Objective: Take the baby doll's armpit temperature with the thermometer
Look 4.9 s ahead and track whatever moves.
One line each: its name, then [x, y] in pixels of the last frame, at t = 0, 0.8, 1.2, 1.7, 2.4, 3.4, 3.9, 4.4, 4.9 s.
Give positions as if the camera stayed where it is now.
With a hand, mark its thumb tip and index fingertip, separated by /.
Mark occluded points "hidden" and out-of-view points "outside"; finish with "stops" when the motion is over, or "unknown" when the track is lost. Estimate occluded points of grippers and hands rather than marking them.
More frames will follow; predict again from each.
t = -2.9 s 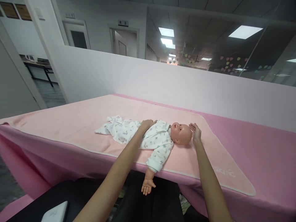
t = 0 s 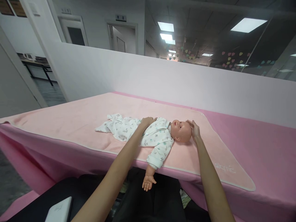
thin pen-like thermometer with blue cap: hidden hidden hidden hidden hidden hidden hidden [171, 115] [177, 105]
left hand: [157, 118]/[153, 122] [158, 118]/[153, 122] [158, 118]/[154, 123] [157, 119]/[154, 122] [167, 130]/[168, 127] unknown

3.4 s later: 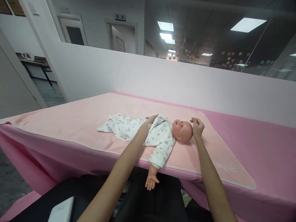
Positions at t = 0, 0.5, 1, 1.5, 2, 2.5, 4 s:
thin pen-like thermometer with blue cap: hidden hidden [173, 116] [178, 105] [175, 104] [174, 105] [170, 117]

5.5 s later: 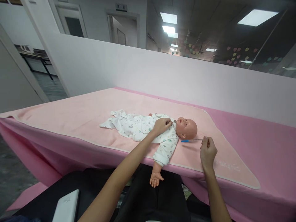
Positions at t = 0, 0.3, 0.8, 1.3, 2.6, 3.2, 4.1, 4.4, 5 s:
thin pen-like thermometer with blue cap: [192, 140] [192, 144] [188, 143] stops
left hand: [171, 122]/[171, 126] [171, 122]/[170, 126] [171, 122]/[171, 126] [171, 122]/[171, 126] [167, 118]/[167, 119] [170, 123]/[171, 122] [171, 124]/[173, 123] [171, 123]/[172, 123] [170, 123]/[169, 124]
right hand: [205, 137]/[202, 143] [204, 141]/[202, 145] [196, 145]/[195, 145] [194, 147]/[193, 149] [172, 127]/[168, 123] [172, 124]/[169, 123] [171, 125]/[169, 122] [171, 125]/[168, 122] [171, 126]/[169, 127]

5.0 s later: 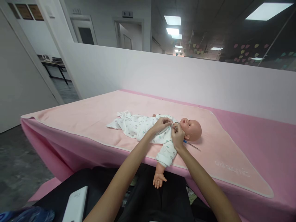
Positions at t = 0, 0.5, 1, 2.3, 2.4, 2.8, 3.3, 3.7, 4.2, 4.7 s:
left hand: [173, 123]/[173, 124] [173, 123]/[172, 125] [173, 123]/[173, 124] [161, 130]/[165, 123] [158, 128]/[162, 124] [158, 127]/[162, 122] [163, 129]/[164, 127] [161, 128]/[162, 124] [162, 128]/[163, 124] [159, 128]/[162, 128]
right hand: [175, 127]/[172, 128] [174, 127]/[172, 129] [174, 127]/[172, 127] [168, 127]/[164, 126] [167, 127]/[164, 126] [164, 130]/[163, 128] [166, 127]/[164, 127] stops

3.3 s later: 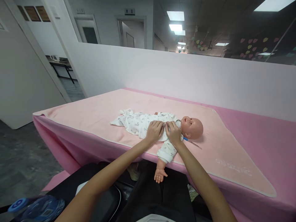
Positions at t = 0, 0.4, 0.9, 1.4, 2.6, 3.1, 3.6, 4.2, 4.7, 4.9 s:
left hand: [164, 127]/[165, 125] [162, 126]/[163, 122] [163, 126]/[164, 122] [161, 126]/[163, 125] [164, 126]/[165, 125] [151, 125]/[155, 123] [148, 123]/[153, 121] [147, 123]/[151, 122] [150, 124]/[155, 121] [150, 125]/[157, 120]
right hand: [167, 124]/[165, 124] [166, 125]/[165, 124] [167, 125]/[165, 124] [166, 125]/[165, 124] [169, 123]/[166, 124] [161, 126]/[159, 125] [156, 126]/[157, 126] [157, 128]/[156, 128] stops

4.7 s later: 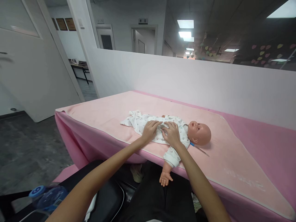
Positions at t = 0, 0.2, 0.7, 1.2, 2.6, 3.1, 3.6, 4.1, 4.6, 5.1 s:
left hand: [157, 126]/[162, 123] [157, 127]/[164, 123] [160, 129]/[163, 126] [160, 129]/[163, 126] [160, 129]/[161, 130] [161, 128]/[159, 130] [156, 123]/[153, 127] [156, 123]/[155, 126] [152, 122]/[152, 124] [152, 123]/[153, 123]
right hand: [162, 130]/[161, 130] [163, 129]/[162, 130] [164, 128]/[162, 128] [164, 128]/[162, 127] [165, 128]/[162, 129] [166, 127]/[165, 128] [169, 126]/[168, 128] [169, 125]/[168, 127] [174, 126]/[171, 124] [184, 133]/[178, 128]

